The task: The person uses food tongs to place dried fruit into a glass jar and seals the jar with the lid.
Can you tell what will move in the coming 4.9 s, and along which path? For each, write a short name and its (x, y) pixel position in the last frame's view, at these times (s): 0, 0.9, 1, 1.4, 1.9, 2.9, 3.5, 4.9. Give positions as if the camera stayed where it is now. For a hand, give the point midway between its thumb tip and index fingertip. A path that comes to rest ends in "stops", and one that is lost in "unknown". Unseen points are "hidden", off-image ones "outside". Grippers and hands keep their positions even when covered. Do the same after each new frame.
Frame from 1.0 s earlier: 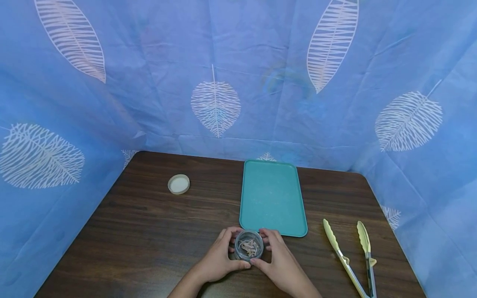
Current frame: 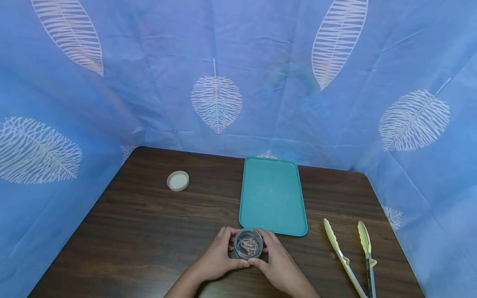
round cream jar lid: (177, 180) (177, 180) (177, 180) (177, 180) (177, 180) (177, 180) (179, 180) (174, 192)
left hand: (252, 247) (217, 239) (211, 237) (193, 227) (180, 210) (178, 184) (183, 180) (178, 192)

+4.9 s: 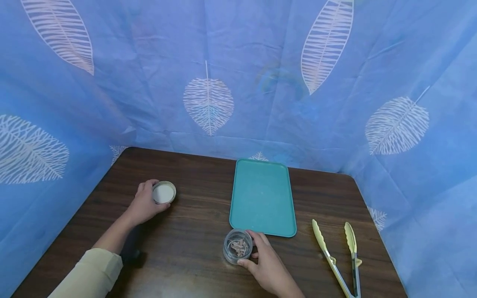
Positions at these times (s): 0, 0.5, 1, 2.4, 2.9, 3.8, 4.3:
glass jar with dried fruit: (238, 247) (238, 246) (238, 247) (240, 248) (242, 251) (246, 255) (246, 257)
round cream jar lid: (164, 193) (176, 211) (196, 226) (215, 237) (222, 241) (232, 250) (231, 253)
left hand: (169, 194) (182, 212) (201, 226) (221, 237) (228, 238) (241, 246) (239, 252)
right hand: (246, 246) (247, 246) (247, 246) (247, 249) (245, 250) (245, 254) (242, 256)

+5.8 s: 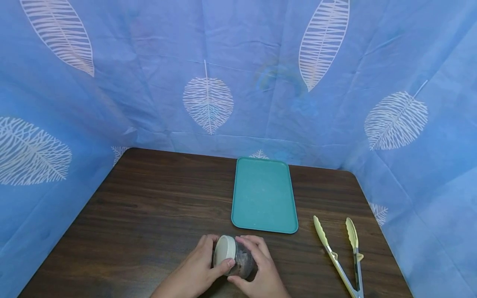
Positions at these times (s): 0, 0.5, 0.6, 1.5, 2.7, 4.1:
round cream jar lid: (225, 253) (226, 260) (225, 261) (226, 261) (234, 257) (245, 245)
left hand: (234, 249) (237, 260) (236, 261) (237, 259) (241, 262) (247, 249)
right hand: (236, 256) (237, 257) (238, 258) (239, 258) (249, 254) (253, 248)

